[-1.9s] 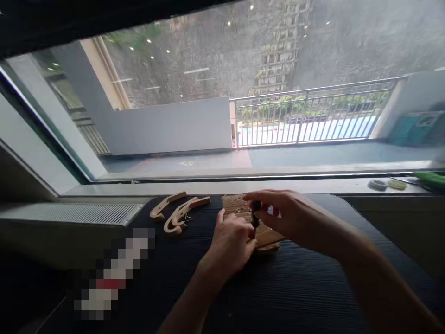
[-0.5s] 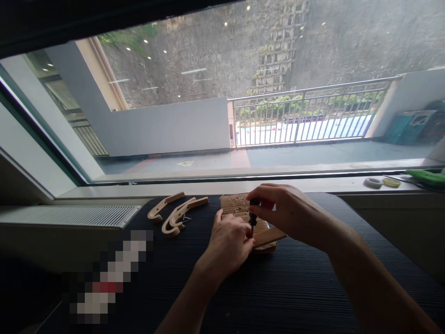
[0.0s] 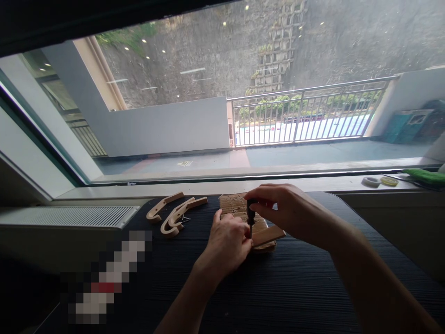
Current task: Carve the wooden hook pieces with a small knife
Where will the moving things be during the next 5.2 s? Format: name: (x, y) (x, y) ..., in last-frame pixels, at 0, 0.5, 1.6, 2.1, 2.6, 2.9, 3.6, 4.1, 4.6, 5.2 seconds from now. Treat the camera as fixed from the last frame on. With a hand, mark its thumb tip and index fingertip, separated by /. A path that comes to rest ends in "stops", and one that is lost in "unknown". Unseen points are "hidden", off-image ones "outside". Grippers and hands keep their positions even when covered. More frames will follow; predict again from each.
left hand: (252, 240)/(250, 243) (259, 233)/(250, 242) (257, 231)/(251, 241) (256, 231)/(251, 242) (255, 231)/(249, 242) (255, 232)/(249, 242) (255, 231)/(251, 241) (247, 250)/(250, 243) (249, 240)/(248, 237) (256, 233)/(252, 237)

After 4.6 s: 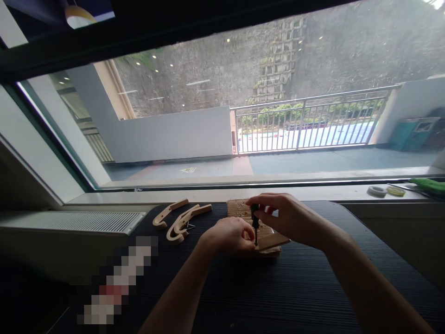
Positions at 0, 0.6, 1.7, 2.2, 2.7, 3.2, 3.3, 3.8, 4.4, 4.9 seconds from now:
left hand: (255, 249)/(253, 246) (261, 241)/(258, 246) (261, 241)/(258, 243) (260, 242)/(259, 243) (259, 243)/(260, 245) (260, 242)/(259, 245) (260, 243)/(259, 245) (262, 242)/(257, 244) stops
right hand: (260, 212)/(246, 206) (257, 212)/(252, 206) (257, 209)/(251, 206) (259, 210)/(252, 207) (259, 208)/(251, 208) (257, 210)/(255, 210) (258, 210)/(252, 210) (254, 211)/(256, 213) (256, 211)/(248, 210) (251, 210)/(251, 208)

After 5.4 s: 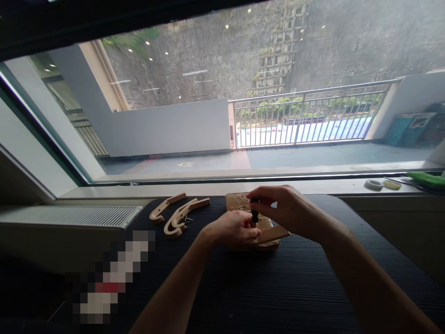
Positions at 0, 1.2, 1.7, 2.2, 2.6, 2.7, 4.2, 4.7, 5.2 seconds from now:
right hand: (256, 204)/(247, 201) (253, 206)/(257, 203) (255, 205)/(247, 202) (257, 205)/(256, 200) (260, 204)/(252, 203) (259, 204)/(254, 202) (259, 202)/(250, 201) (259, 203)/(258, 202) (259, 205)/(252, 202)

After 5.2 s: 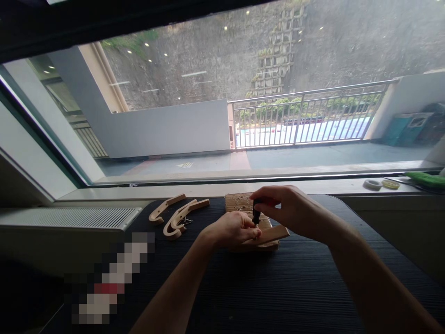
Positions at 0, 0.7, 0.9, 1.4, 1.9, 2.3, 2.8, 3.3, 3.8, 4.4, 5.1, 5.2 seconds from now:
small black-handled screwdriver: (256, 214) (256, 213) (256, 214) (256, 214) (256, 216) (253, 219) (253, 218) (252, 218) (252, 220) (252, 222) (247, 253) (246, 254)
curved wooden hook piece: (263, 237) (263, 236) (263, 237) (264, 237) (263, 233) (252, 238) (251, 239) (251, 239) (253, 238) (259, 238) (252, 267) (250, 269)
pitted wooden block: (248, 213) (248, 213) (248, 213) (248, 213) (248, 213) (244, 217) (242, 218) (241, 217) (243, 216) (244, 211) (234, 241) (231, 243)
left hand: (261, 234)/(258, 241) (260, 234)/(256, 240) (261, 234)/(255, 239) (260, 233)/(254, 236) (261, 241)/(256, 234) (245, 243)/(236, 216) (239, 251)/(230, 224) (238, 252)/(231, 226) (255, 252)/(246, 219) (262, 238)/(254, 231) (246, 274)/(243, 257) (242, 250)/(245, 242)
right hand: (258, 205)/(252, 203) (261, 203)/(248, 200) (260, 204)/(249, 202) (259, 203)/(250, 200) (260, 212)/(255, 219) (260, 212)/(255, 217) (257, 212)/(253, 216) (258, 212)/(254, 215) (256, 212)/(252, 216) (258, 214)/(251, 215) (257, 248)/(244, 242) (256, 244)/(244, 243)

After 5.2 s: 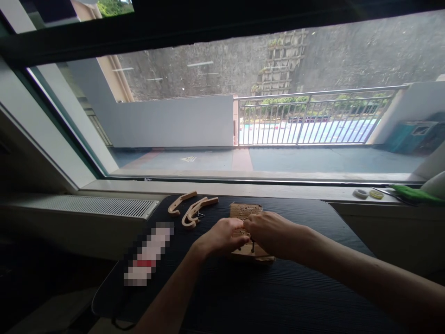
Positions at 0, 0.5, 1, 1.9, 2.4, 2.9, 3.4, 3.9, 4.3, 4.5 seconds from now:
left hand: (250, 240)/(252, 235) (250, 247)/(249, 253) (250, 249)/(252, 252) (249, 247)/(253, 253) (251, 247)/(254, 251) stops
right hand: (261, 237)/(252, 236) (259, 236)/(251, 237) (257, 233)/(252, 235) (264, 234)/(258, 237) (263, 231)/(257, 239) (264, 232)/(258, 237) (264, 232)/(257, 236) (263, 230)/(259, 238) (261, 230)/(263, 236) (261, 229)/(261, 233)

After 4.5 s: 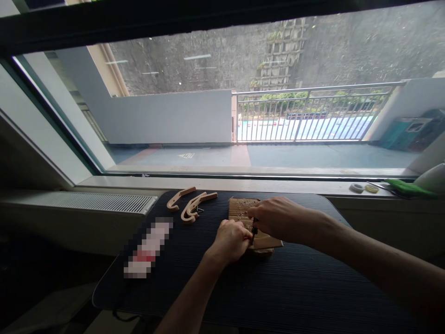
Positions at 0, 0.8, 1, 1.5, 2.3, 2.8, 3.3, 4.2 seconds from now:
right hand: (261, 222)/(260, 226) (262, 222)/(259, 228) (261, 222)/(260, 227) (263, 226)/(255, 235) (263, 221)/(261, 226) (263, 224)/(258, 233) (263, 223)/(258, 227) (265, 222)/(263, 230)

